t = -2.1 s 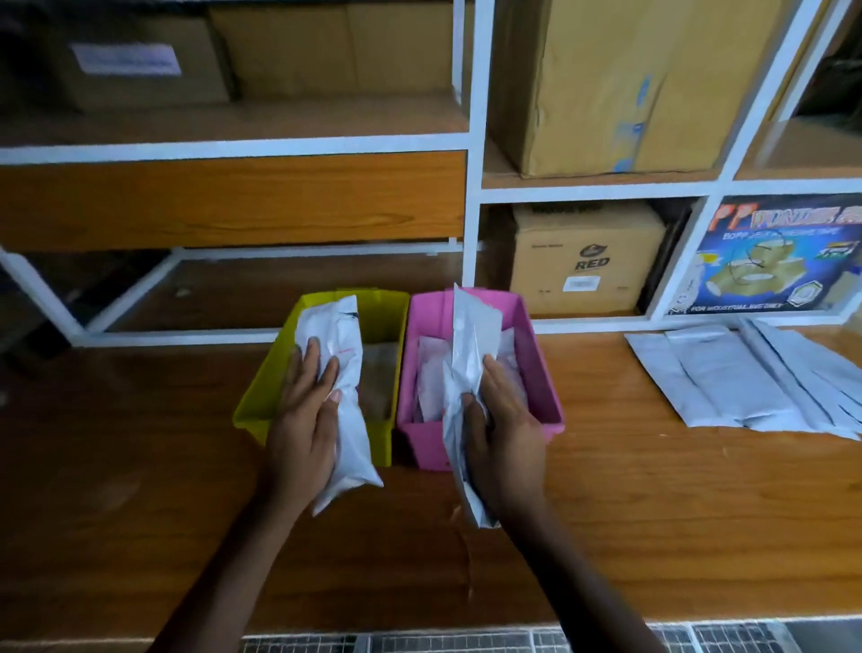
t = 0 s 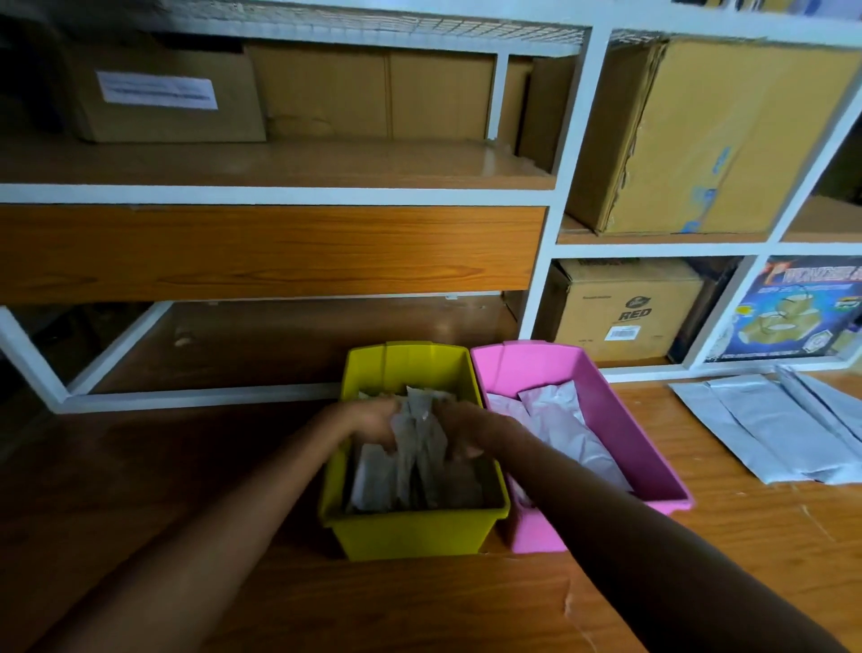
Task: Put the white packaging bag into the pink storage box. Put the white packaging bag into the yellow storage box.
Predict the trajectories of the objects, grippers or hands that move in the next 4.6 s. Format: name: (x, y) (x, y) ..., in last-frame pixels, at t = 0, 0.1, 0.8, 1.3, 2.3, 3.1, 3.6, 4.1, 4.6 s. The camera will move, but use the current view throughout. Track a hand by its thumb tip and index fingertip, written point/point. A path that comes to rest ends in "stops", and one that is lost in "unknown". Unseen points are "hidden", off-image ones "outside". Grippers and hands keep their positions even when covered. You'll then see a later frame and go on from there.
white packaging bag: (438, 451) (436, 432) stops
white packaging bag: hidden hidden (776, 422) (776, 422) (776, 422) (789, 397) (795, 407) (821, 489) (696, 518)
left hand: (397, 450)/(394, 411) (404, 417)/(401, 377) outside/(815, 560) outside (806, 411)/(748, 394) (794, 390)/(766, 368) (804, 401)/(766, 375) (832, 486)/(788, 440) (708, 513)/(666, 463)
right hand: (438, 436)/(438, 410) (454, 439)/(452, 387) outside outside outside outside outside outside outside

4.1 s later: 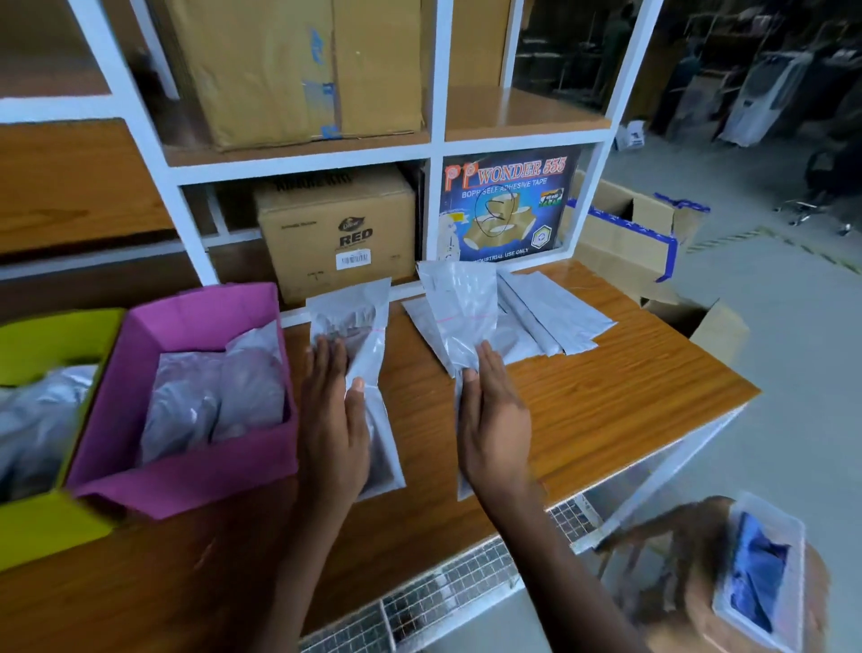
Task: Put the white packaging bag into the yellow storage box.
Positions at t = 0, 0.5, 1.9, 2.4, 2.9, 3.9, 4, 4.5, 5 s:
white packaging bag: (357, 386) (178, 453) hidden hidden (176, 407) (175, 397) stops
white packaging bag: (466, 370) (335, 405) hidden hidden (244, 381) (246, 374) stops
left hand: (359, 382)/(337, 345) (161, 451)/(151, 404) unknown
right hand: (471, 371)/(473, 344) (341, 401)/(333, 369) unknown

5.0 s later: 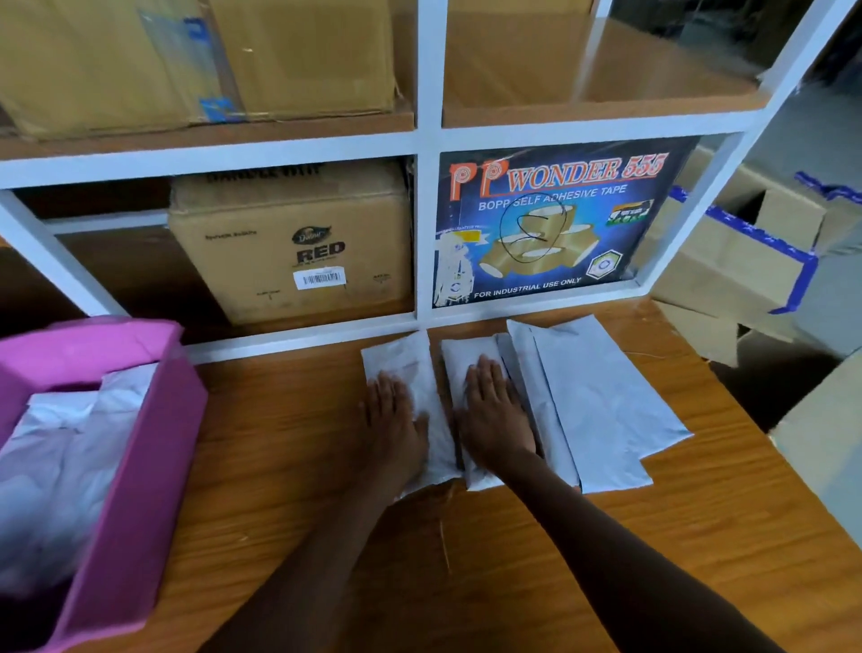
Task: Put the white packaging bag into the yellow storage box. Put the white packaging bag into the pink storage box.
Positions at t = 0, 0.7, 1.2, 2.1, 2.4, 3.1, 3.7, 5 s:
white packaging bag: (411, 408) (385, 404) (299, 562) outside outside outside outside hidden
white packaging bag: (482, 411) (478, 408) (451, 602) outside outside outside outside hidden
left hand: (426, 408)/(394, 372) (374, 397)/(371, 362) (287, 543)/(286, 473) outside outside outside outside outside
right hand: (455, 402)/(476, 363) (470, 393)/(476, 359) (461, 586)/(472, 512) outside outside outside outside outside

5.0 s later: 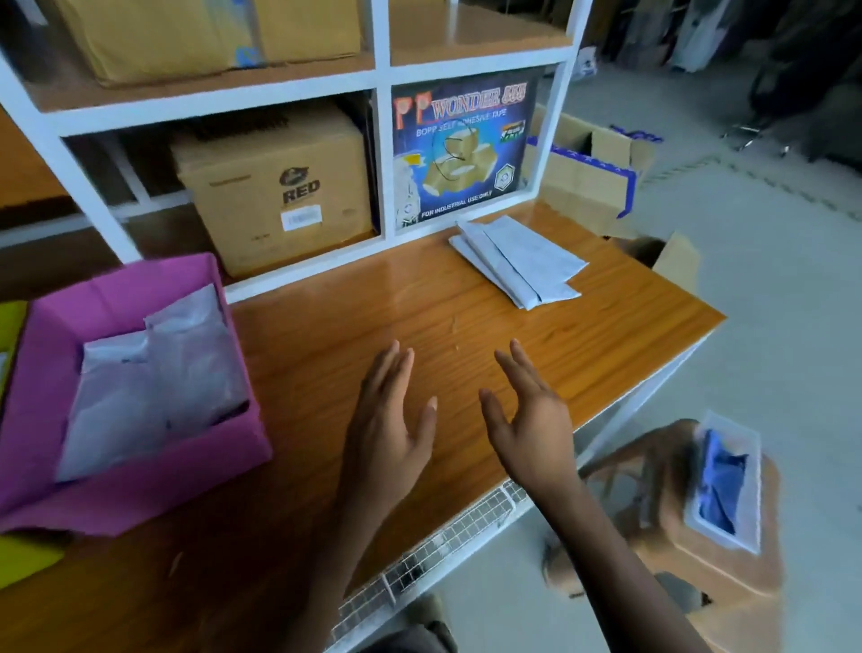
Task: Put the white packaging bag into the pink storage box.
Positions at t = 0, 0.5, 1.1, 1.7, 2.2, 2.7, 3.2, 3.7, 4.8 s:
white packaging bag: (496, 265) (496, 265) (496, 265) (490, 268) (456, 248) (398, 289) (270, 410) (79, 378) (126, 396)
white packaging bag: (529, 263) (529, 263) (529, 263) (534, 256) (512, 233) (489, 269) (388, 362) (146, 332) (195, 366)
left hand: (435, 397)/(410, 347) (500, 266)/(484, 238) (504, 267)/(489, 238) (498, 264)/(485, 244) (460, 245)/(452, 226) (403, 284)/(388, 253) (276, 412)/(250, 363) (73, 359)/(73, 342) (143, 410)/(133, 370)
right hand: (481, 390)/(496, 349) (551, 267)/(558, 250) (523, 262)/(526, 247) (531, 255)/(534, 244) (518, 228)/(520, 216) (496, 267)/(500, 240) (398, 359)/(391, 317) (156, 322)/(176, 288) (192, 373)/(208, 347)

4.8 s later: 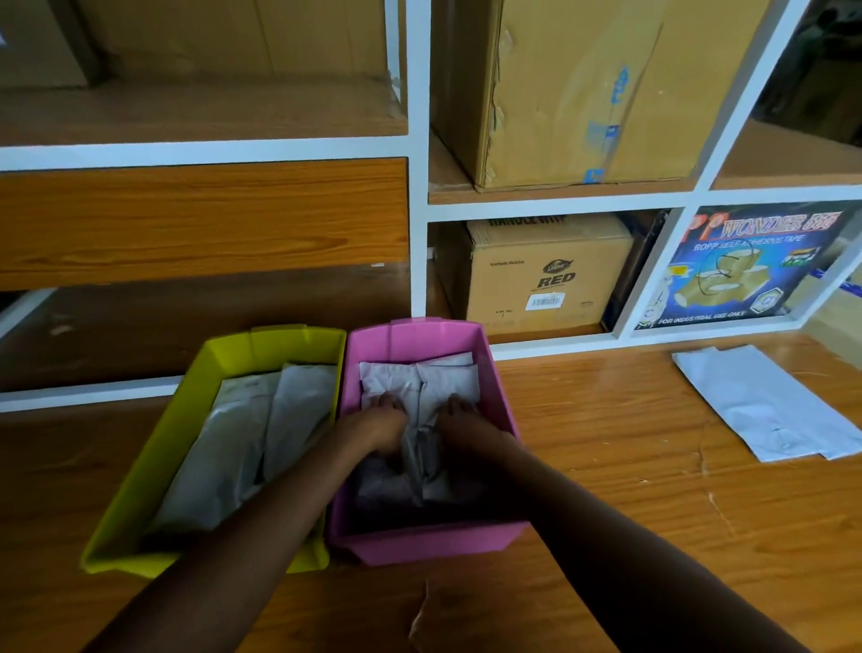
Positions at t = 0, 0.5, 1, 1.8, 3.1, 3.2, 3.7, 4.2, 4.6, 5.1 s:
white packaging bag: (741, 404) (741, 404) (741, 404) (741, 404) (783, 376) (791, 371) outside outside outside (98, 486)
white packaging bag: (797, 400) (797, 400) (797, 400) (797, 400) (831, 379) (858, 381) outside outside outside (209, 462)
left hand: (400, 452)/(393, 410) (467, 403)/(457, 350) (811, 521)/(744, 458) (761, 387)/(744, 359) (756, 351)/(745, 328) (765, 347)/(752, 321) (836, 402)/(803, 361) (685, 588)/(647, 514) (314, 592)/(271, 511) (171, 406)/(175, 373)
right hand: (447, 434)/(457, 409) (526, 424)/(537, 354) (843, 533)/(851, 480) (841, 409)/(845, 384) (818, 359)/(810, 344) (853, 358)/(838, 344) outside outside (519, 607)/(523, 511) (232, 417)/(273, 374)

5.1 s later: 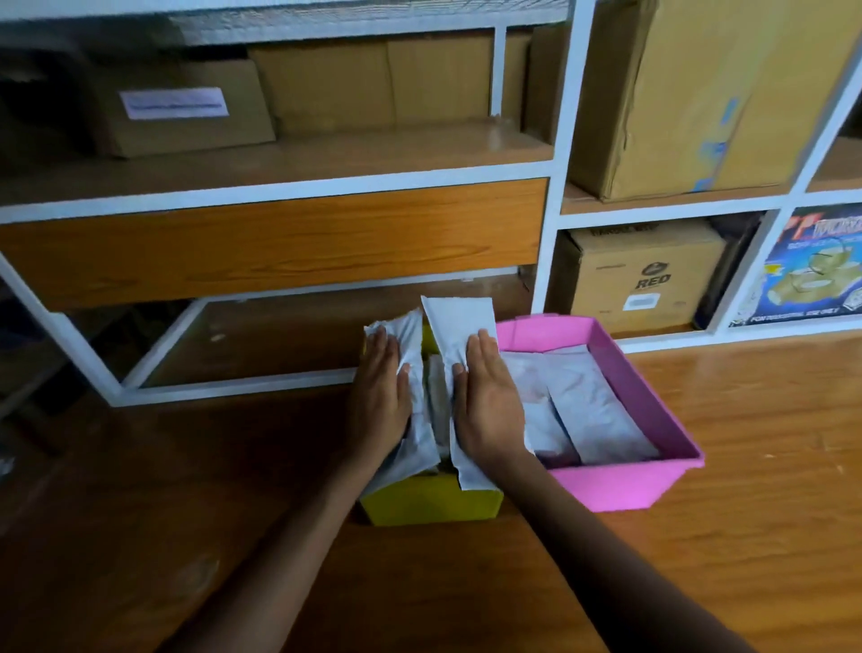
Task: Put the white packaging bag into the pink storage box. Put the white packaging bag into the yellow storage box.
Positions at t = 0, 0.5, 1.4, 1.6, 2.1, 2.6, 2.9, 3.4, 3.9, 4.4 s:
yellow storage box: (428, 431) (428, 431) (428, 431) (428, 431) (428, 431) (378, 438) (263, 459) (67, 478) (18, 472) outside
pink storage box: (590, 411) (590, 411) (590, 411) (590, 411) (590, 411) (536, 417) (435, 435) (248, 450) (190, 443) (164, 451)
white packaging bag: (467, 390) (457, 400) (449, 404) (453, 412) stops
left hand: (405, 363)/(391, 344) (427, 419)/(410, 368) (418, 410)/(412, 360) (429, 395)/(414, 342) (520, 486)/(479, 441) (440, 510)/(413, 489) (321, 530)/(294, 507) (110, 545)/(94, 521) (61, 533)/(39, 515) (49, 531)/(48, 495)
right hand: (463, 366)/(476, 340) (443, 400)/(447, 357) (432, 401)/(453, 374) (449, 392)/(461, 340) (578, 475)/(567, 425) (518, 483)/(516, 475) (394, 498)/(398, 493) (188, 515)/(198, 506) (147, 516)/(149, 513) (121, 522)/(139, 475)

